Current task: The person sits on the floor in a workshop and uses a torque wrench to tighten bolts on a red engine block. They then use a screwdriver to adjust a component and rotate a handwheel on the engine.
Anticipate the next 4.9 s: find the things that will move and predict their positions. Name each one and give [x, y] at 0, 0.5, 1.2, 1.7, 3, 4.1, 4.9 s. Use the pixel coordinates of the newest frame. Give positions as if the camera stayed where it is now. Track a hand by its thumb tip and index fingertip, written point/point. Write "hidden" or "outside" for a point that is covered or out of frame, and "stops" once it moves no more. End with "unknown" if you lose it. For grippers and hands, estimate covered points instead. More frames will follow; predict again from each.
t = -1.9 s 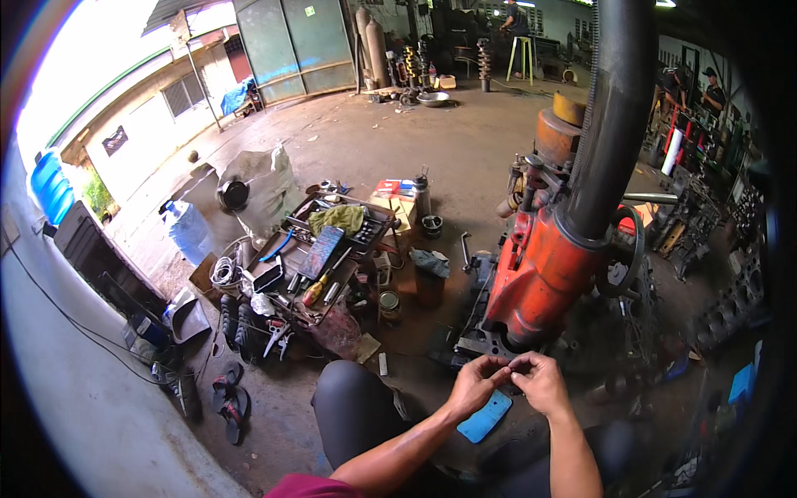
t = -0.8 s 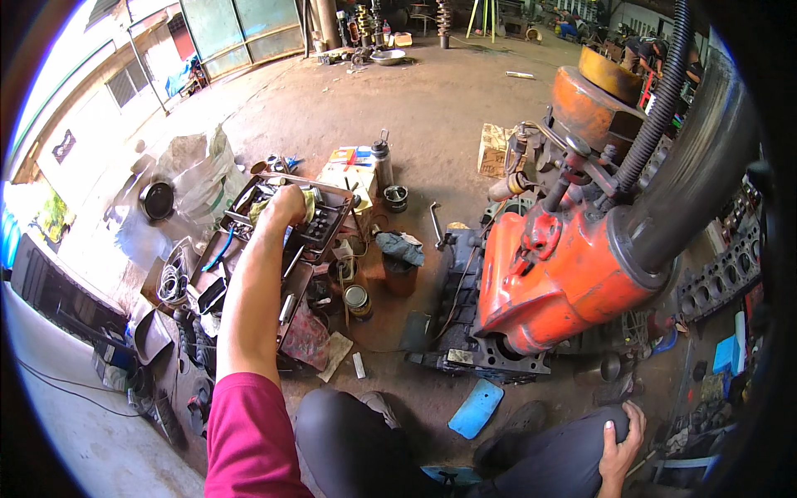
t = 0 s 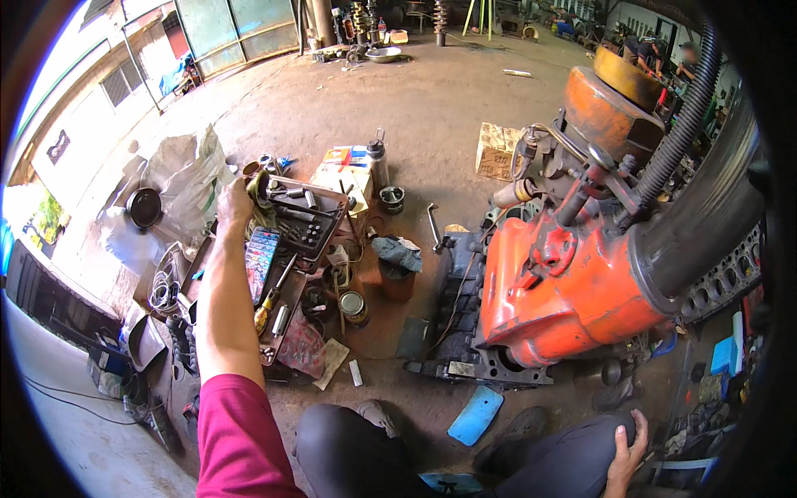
yellow-green rag: [260, 199] [245, 227] [231, 234] stops
steel cylindrical tool holder: hidden hidden [223, 332] [227, 305] [492, 350] [513, 361] [494, 312]
long thin metal rod: hidden [239, 188] [204, 359] hidden [205, 357] stops
left hand: [242, 193]/[243, 187] [242, 196]/[230, 202] [242, 355]/[246, 351] [239, 310]/[230, 304] [494, 369]/[488, 343] [519, 385]/[510, 367] [494, 345]/[488, 310]
right hand: [623, 429]/[635, 412] [638, 419]/[631, 418] [637, 415]/[633, 413] [639, 420]/[635, 417] [476, 430]/[481, 415] [505, 397]/[495, 394] [354, 304]/[356, 300]

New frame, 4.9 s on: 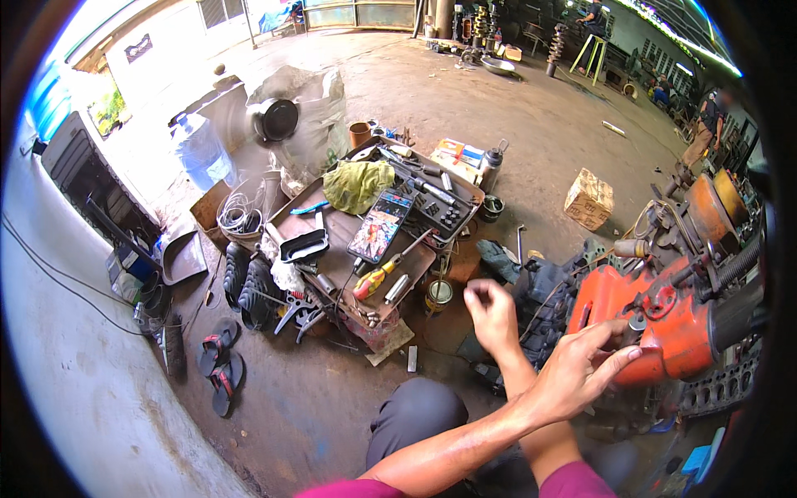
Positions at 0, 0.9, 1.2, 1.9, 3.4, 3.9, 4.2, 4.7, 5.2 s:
steel cylindrical tool holder: [635, 329] [547, 270] [546, 271] [526, 264] [598, 333] stops
black and blue micrometer gauge: [432, 190] [410, 181] [409, 181] [513, 191] [516, 445] stops
left hand: [630, 352]/[625, 328] [557, 290]/[551, 269] [557, 291]/[550, 267] [538, 285]/[537, 265] [598, 348]/[594, 326] stops
right hand: [468, 295]/[469, 292] [417, 190]/[428, 180] [421, 191]/[428, 177] [508, 222]/[517, 212] [514, 407]/[506, 417] [516, 406]/[508, 421] stops

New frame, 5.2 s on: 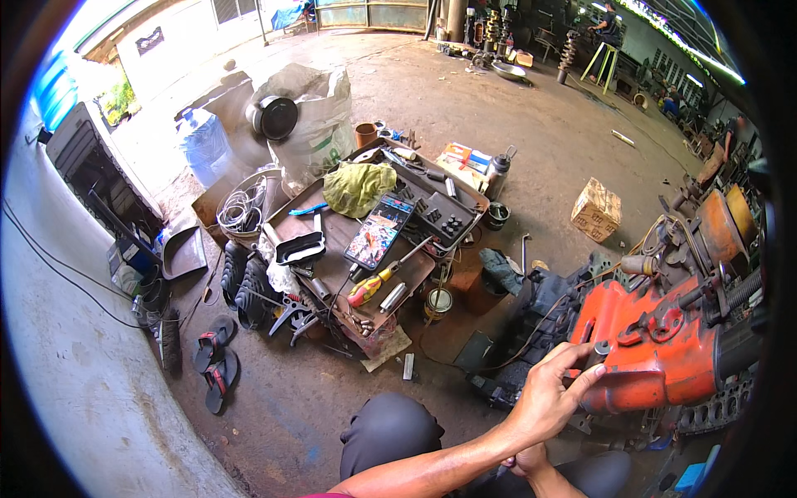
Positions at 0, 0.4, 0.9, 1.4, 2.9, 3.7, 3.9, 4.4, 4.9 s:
steel cylindrical tool holder: [598, 354] [597, 352] [586, 350] [540, 363] [558, 377] stops
black and blue micrometer gauge: [508, 463] [509, 462] [510, 454] [537, 403] [550, 411] stops
left hand: [598, 370]/[594, 348] [598, 368]/[591, 349] [588, 363]/[579, 345] [547, 372]/[541, 360] [564, 385]/[562, 357] stops
right hand: [514, 421]/[501, 439] [517, 421]/[503, 438] [511, 429]/[509, 435] [511, 416]/[518, 421] [525, 422]/[532, 427] stops

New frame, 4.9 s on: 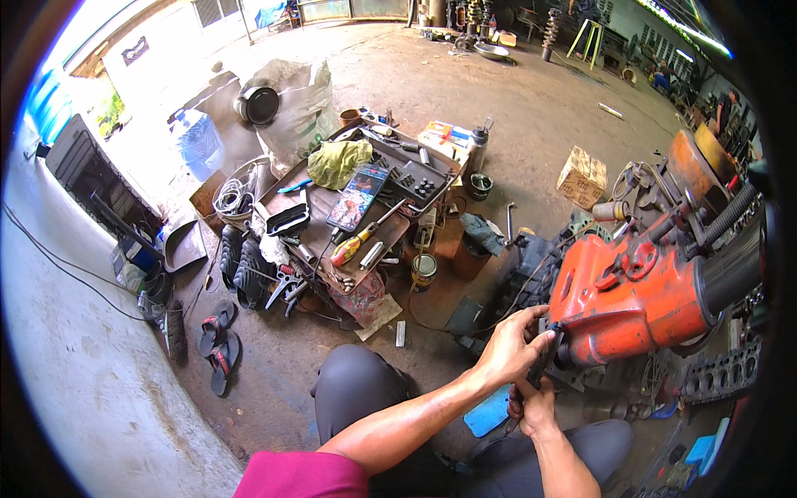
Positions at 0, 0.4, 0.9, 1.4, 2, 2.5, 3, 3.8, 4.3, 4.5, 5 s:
steel cylindrical tool holder: [544, 326] [543, 326] [540, 338] stops
black and blue micrometer gauge: [539, 365] [543, 362] [546, 362] [543, 363] [540, 365] [540, 369] [538, 373] [535, 376] stops
left hand: [550, 334]/[543, 307] [551, 334]/[541, 301] [547, 344]/[536, 336] [547, 346]/[532, 337] [546, 345]/[534, 337] [548, 353]/[534, 342] stops
right hand: [516, 375]/[520, 384] [519, 374]/[523, 384] [520, 373]/[526, 379] [516, 373]/[522, 374] [514, 371]/[519, 375] [515, 369]/[520, 368] [513, 370]/[518, 370] [510, 370]/[516, 373] [508, 372]/[513, 379] [506, 373]/[514, 372] [506, 375]/[516, 366]

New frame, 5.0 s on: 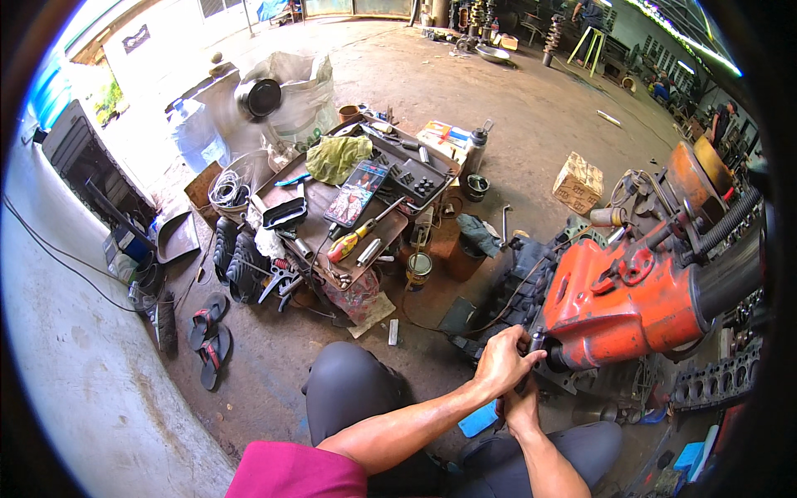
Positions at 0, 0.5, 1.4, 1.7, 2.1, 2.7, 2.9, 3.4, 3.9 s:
steel cylindrical tool holder: [537, 342] [552, 342] [565, 271] [544, 263] [527, 252] [539, 256] [541, 255] [541, 253] [528, 249]
black and blue micrometer gauge: [524, 380] [538, 375] [557, 325] [541, 315] [523, 298] [531, 298] stops
left hand: [543, 355]/[524, 345] [553, 347]/[543, 331] [549, 260]/[569, 232] [523, 246]/[549, 225] [506, 242]/[536, 216] [519, 239]/[542, 220] [521, 240]/[545, 221] [523, 238]/[551, 230] [515, 237]/[536, 221]
right hand: [499, 376]/[509, 367] [517, 380]/[513, 378] [428, 364]/[418, 357] [420, 312]/[415, 316] [434, 281]/[435, 286] [412, 299]/[416, 306] [409, 302]/[414, 310] [407, 319]/[407, 329] [407, 390]/[401, 394]

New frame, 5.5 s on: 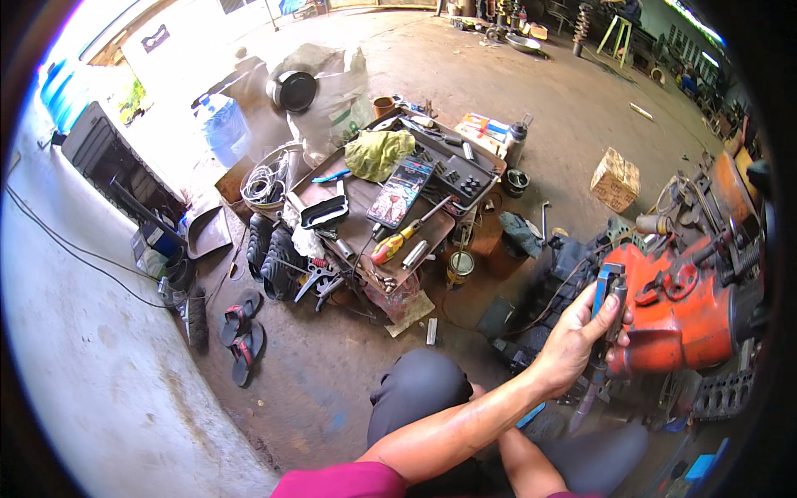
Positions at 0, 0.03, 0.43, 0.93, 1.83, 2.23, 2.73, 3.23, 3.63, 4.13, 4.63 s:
steel cylindrical tool holder: [616, 308] [616, 307] [591, 276] [440, 242] [462, 230] [520, 234] [573, 275] [573, 283] [579, 283] [571, 281] [570, 281]
black and blue micrometer gauge: [600, 351] [599, 351] [577, 335] [455, 297] [471, 285] [530, 298] [568, 335] [567, 339] [573, 337] [566, 335] [566, 334]
left hand: [614, 295]/[622, 289] [612, 294]/[621, 286] [569, 260]/[595, 231] [399, 234]/[459, 193] [419, 223]/[469, 188] [485, 226]/[518, 188] [557, 261]/[581, 237] [559, 268]/[585, 251] [568, 268]/[588, 252] [555, 265]/[580, 249] [557, 265]/[578, 248]
right hand: [454, 394]/[449, 394] [456, 389]/[452, 389] [450, 254]/[454, 251] [370, 179]/[373, 176] [356, 157]/[356, 156] [533, 222]/[519, 210] [586, 372]/[570, 377] [565, 394]/[556, 401] [574, 391]/[559, 397] [579, 390]/[555, 396] [579, 388]/[548, 401]

